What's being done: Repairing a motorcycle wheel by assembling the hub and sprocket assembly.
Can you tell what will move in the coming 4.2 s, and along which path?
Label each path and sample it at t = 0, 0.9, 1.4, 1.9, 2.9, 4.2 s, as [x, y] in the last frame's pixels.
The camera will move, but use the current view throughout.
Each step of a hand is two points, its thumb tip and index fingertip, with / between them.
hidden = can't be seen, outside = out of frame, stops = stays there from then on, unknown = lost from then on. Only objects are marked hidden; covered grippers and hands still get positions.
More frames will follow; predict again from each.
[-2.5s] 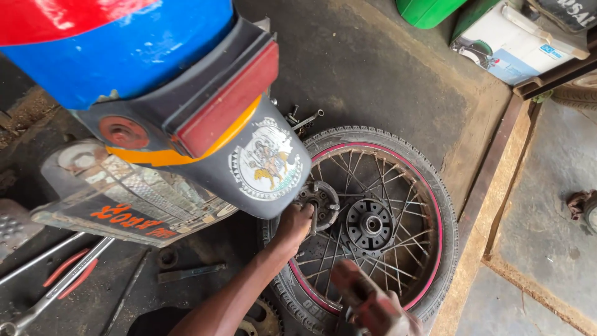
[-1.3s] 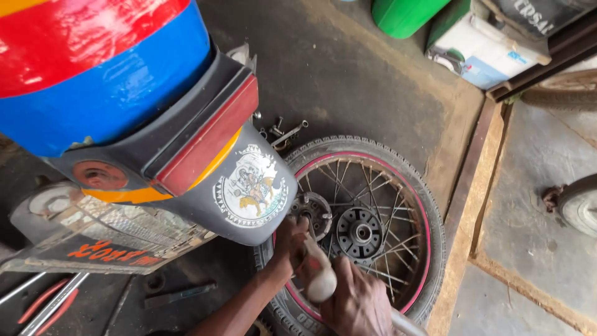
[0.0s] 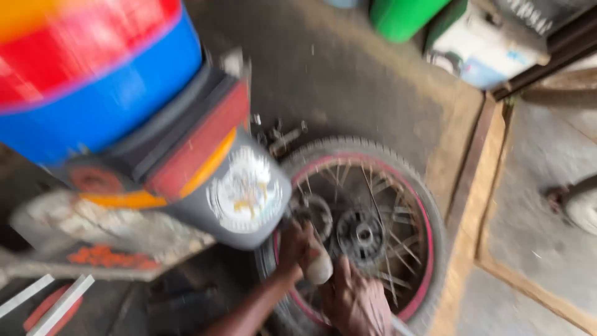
red-headed hammer: [315, 259] hidden hidden hidden [401, 315] hidden
steel punch rod: hidden [285, 220] [295, 203] [295, 207] [285, 224] [242, 240]
left hand: [308, 221]/[304, 227] [298, 221]/[302, 216] [302, 212]/[297, 215] [299, 216]/[289, 222] [297, 222]/[298, 216] [250, 217]/[250, 211]

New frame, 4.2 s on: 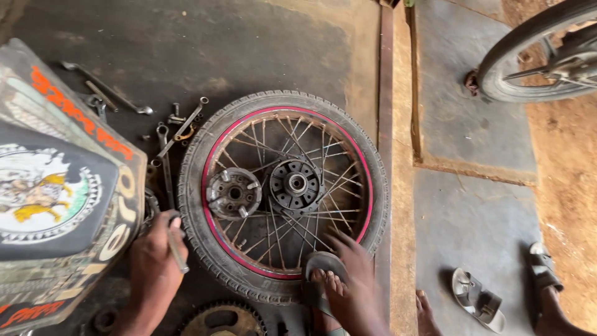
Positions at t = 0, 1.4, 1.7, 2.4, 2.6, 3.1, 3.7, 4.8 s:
steel punch rod: [176, 252] hidden [186, 258] [160, 262] [158, 262] [167, 262] [166, 259] [179, 260]
round studded sprocket carrier hub: [234, 193] [429, 280] [427, 280] [401, 272] stops
right hand: [302, 286]/[310, 260] [399, 299]/[453, 258] [400, 301]/[451, 258] [377, 287]/[417, 256] stops

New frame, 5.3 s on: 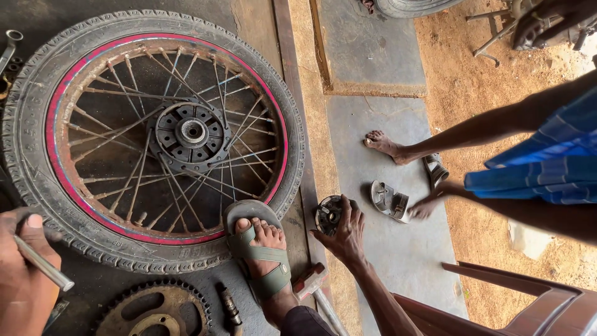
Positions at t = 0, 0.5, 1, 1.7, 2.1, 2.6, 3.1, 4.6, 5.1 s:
steel punch rod: [43, 264] [41, 262] [65, 265] [79, 254] [80, 251] [77, 249] [61, 252] [98, 223] [214, 232]
round studded sprocket carrier hub: [333, 216] [334, 217] [337, 217] [341, 225] [343, 224] [342, 224] [340, 225] [350, 225] [350, 225]
left hand: [34, 219]/[35, 216] [36, 217]/[37, 217] [54, 215]/[50, 216] [63, 213]/[69, 208] [64, 210]/[70, 207] [63, 208]/[69, 205] [53, 209]/[57, 210] [160, 278]/[154, 239] [343, 234]/[343, 233]
right hand: [313, 235]/[345, 196] [313, 237]/[346, 198] [321, 235]/[351, 198] [322, 244]/[354, 206] [324, 244]/[354, 207] [323, 243]/[354, 206] [320, 241]/[354, 206] [244, 253]/[249, 238] [314, 305]/[324, 290]

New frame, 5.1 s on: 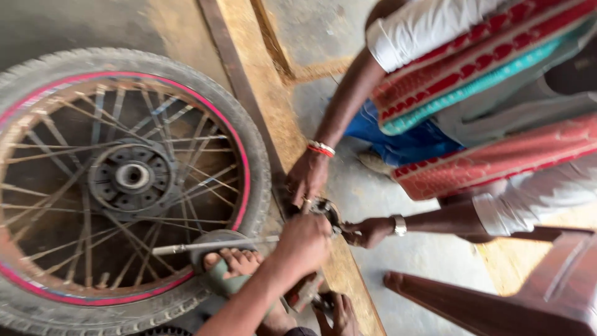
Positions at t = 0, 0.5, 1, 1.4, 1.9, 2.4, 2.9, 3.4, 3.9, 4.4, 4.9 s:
red-headed hammer: [305, 290] [307, 286] [309, 289] [352, 269] [359, 278] [356, 317] [361, 319] [379, 256] [367, 240] [380, 240] [417, 237]
steel punch rod: [107, 299] [231, 276] [333, 256] [240, 278] [290, 254] [301, 244] [297, 247] [332, 238] [333, 238] [334, 237] [315, 234]
long socket wrench: [224, 244] [244, 228] [251, 262] [250, 287] [249, 310] [249, 327] stops
left hand: [320, 236]/[320, 235] [327, 225]/[326, 214] [361, 230]/[361, 207] [264, 246]/[256, 226] [310, 250]/[299, 257] [310, 239]/[306, 253] [298, 243]/[291, 238] [320, 240]/[313, 227] [318, 234]/[315, 224] [323, 240]/[318, 231] [313, 215]/[311, 208]
right hand: [317, 311]/[325, 293] [317, 308]/[326, 290] [315, 304]/[326, 289] [369, 289]/[370, 281] [359, 294]/[369, 295] [319, 233]/[320, 243] [326, 236]/[325, 245] [347, 238]/[342, 244] [345, 232]/[342, 240] [340, 231]/[337, 239] [337, 227]/[333, 235]

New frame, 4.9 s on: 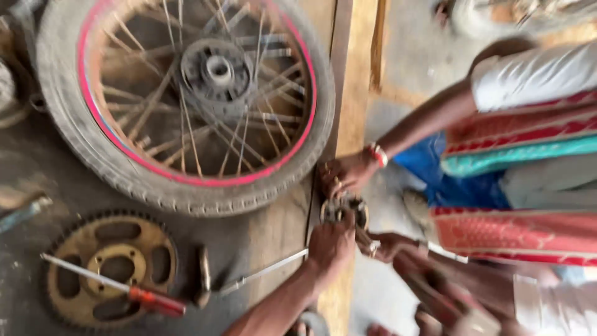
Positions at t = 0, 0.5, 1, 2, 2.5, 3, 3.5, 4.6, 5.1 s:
red-headed hammer: [443, 297] [473, 319] [426, 312] [415, 299] [435, 284] [418, 307] [431, 321] outside [337, 326]
steel punch rod: [346, 247] [330, 234] [344, 249] [355, 256] [361, 259] [358, 256] [357, 254] [264, 223] [248, 228]
left hand: [351, 230]/[351, 223] [342, 242]/[332, 244] [336, 246]/[341, 242] [350, 256]/[348, 245] [347, 250]/[347, 245] [346, 247]/[347, 241] [345, 248]/[344, 235] [289, 220]/[293, 228] [278, 224]/[280, 226]
right hand: [362, 258]/[356, 263] [362, 257]/[355, 263] [361, 259]/[356, 267] [391, 299]/[403, 257] [432, 300]/[446, 277] [369, 264]/[372, 263] [366, 262]/[356, 270] [365, 252]/[359, 257] [345, 254]/[337, 263]

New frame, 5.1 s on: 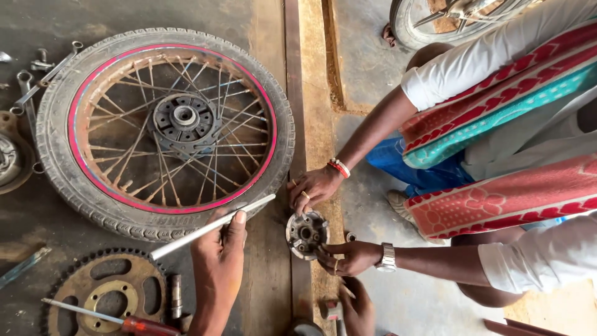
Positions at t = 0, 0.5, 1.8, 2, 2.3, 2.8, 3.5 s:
red-headed hammer: [333, 310] [355, 311] hidden hidden hidden hidden hidden
steel punch rod: [214, 226] [189, 227] [233, 237] [244, 235] [265, 237] [217, 231] [136, 230]
round studded sprocket carrier hub: [307, 233] [307, 233] [307, 233] [307, 233] [307, 233] [307, 233] [298, 273]
left hand: [240, 217]/[245, 219] [222, 214]/[229, 212] [254, 227]/[255, 226] [261, 229]/[259, 231] [272, 229]/[270, 235] [235, 221]/[238, 220] [161, 214]/[176, 216]
right hand: [332, 241]/[325, 250] [339, 244]/[320, 264] unknown

